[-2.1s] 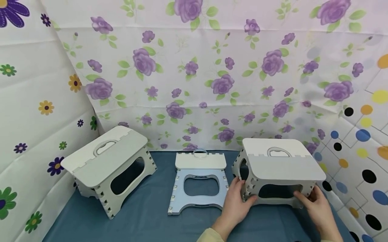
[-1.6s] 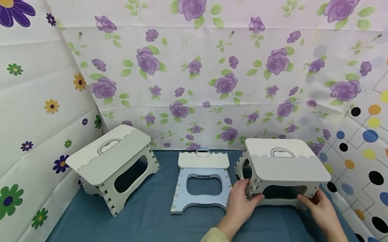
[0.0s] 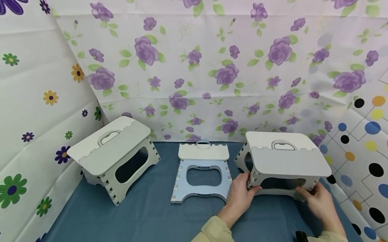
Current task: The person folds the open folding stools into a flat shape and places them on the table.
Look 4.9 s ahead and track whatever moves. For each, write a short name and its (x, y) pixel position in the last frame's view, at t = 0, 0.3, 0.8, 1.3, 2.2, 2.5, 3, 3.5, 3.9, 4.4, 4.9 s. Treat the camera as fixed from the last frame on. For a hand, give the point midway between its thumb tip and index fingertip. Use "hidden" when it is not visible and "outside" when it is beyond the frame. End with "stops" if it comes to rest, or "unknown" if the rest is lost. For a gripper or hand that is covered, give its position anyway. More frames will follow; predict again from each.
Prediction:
gray folding stool: (284, 161) (284, 162) (285, 163) (285, 164) (287, 168) stops
left hand: (254, 181) (254, 181) (254, 181) (254, 180) (250, 178) (251, 179) (250, 179) (245, 177) (244, 173) (245, 177) (245, 177)
right hand: (296, 180) (296, 181) (296, 181) (295, 183) (286, 181) (286, 181) (287, 180) (294, 179) (291, 180) (291, 181) (289, 183)

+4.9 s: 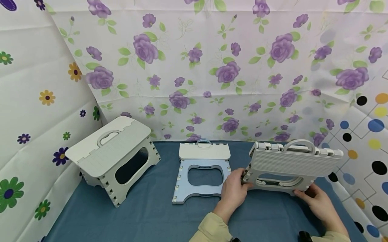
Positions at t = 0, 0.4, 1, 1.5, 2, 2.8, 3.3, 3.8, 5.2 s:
gray folding stool: (289, 167) (289, 167) (289, 167) (290, 166) (287, 162) (271, 163) (273, 165) (271, 167) (271, 169)
left hand: (247, 176) (246, 177) (247, 177) (248, 176) (250, 176) (244, 171) (249, 174) (253, 182) (254, 188)
right hand: (290, 182) (290, 182) (291, 182) (294, 179) (298, 176) (299, 178) (302, 178) (301, 180) (297, 179)

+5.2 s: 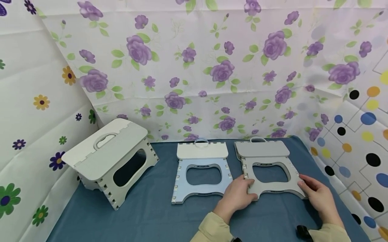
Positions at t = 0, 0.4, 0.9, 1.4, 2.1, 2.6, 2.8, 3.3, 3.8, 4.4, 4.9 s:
pale gray-green folding stool: (111, 159) (111, 159) (111, 159) (111, 159) (111, 158) (111, 158) (114, 159) (121, 159) (120, 158) (125, 163) (126, 163)
left hand: (252, 185) (234, 170) (163, 163) (100, 184) (106, 177) (107, 179) (105, 180) (103, 178) (101, 175) (104, 176) (111, 181)
right hand: (295, 175) (301, 167) (287, 148) (262, 139) (253, 143) (248, 144) (243, 145) (215, 156) (182, 167) (151, 177) (151, 182)

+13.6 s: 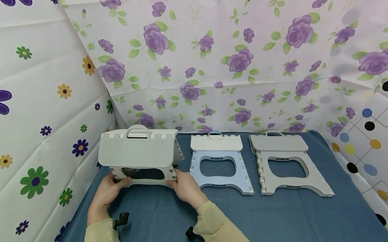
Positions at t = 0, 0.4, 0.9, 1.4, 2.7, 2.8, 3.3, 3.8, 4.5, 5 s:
pale gray-green folding stool: (139, 157) (138, 157) (138, 157) (137, 158) (137, 158) (137, 158) (137, 158) (137, 158) (144, 151) (152, 158)
left hand: (129, 172) (129, 171) (129, 171) (129, 171) (129, 171) (129, 172) (129, 170) (127, 169) (122, 168) (122, 168)
right hand: (166, 177) (166, 177) (166, 176) (167, 178) (169, 176) (170, 174) (171, 168) (170, 174) stops

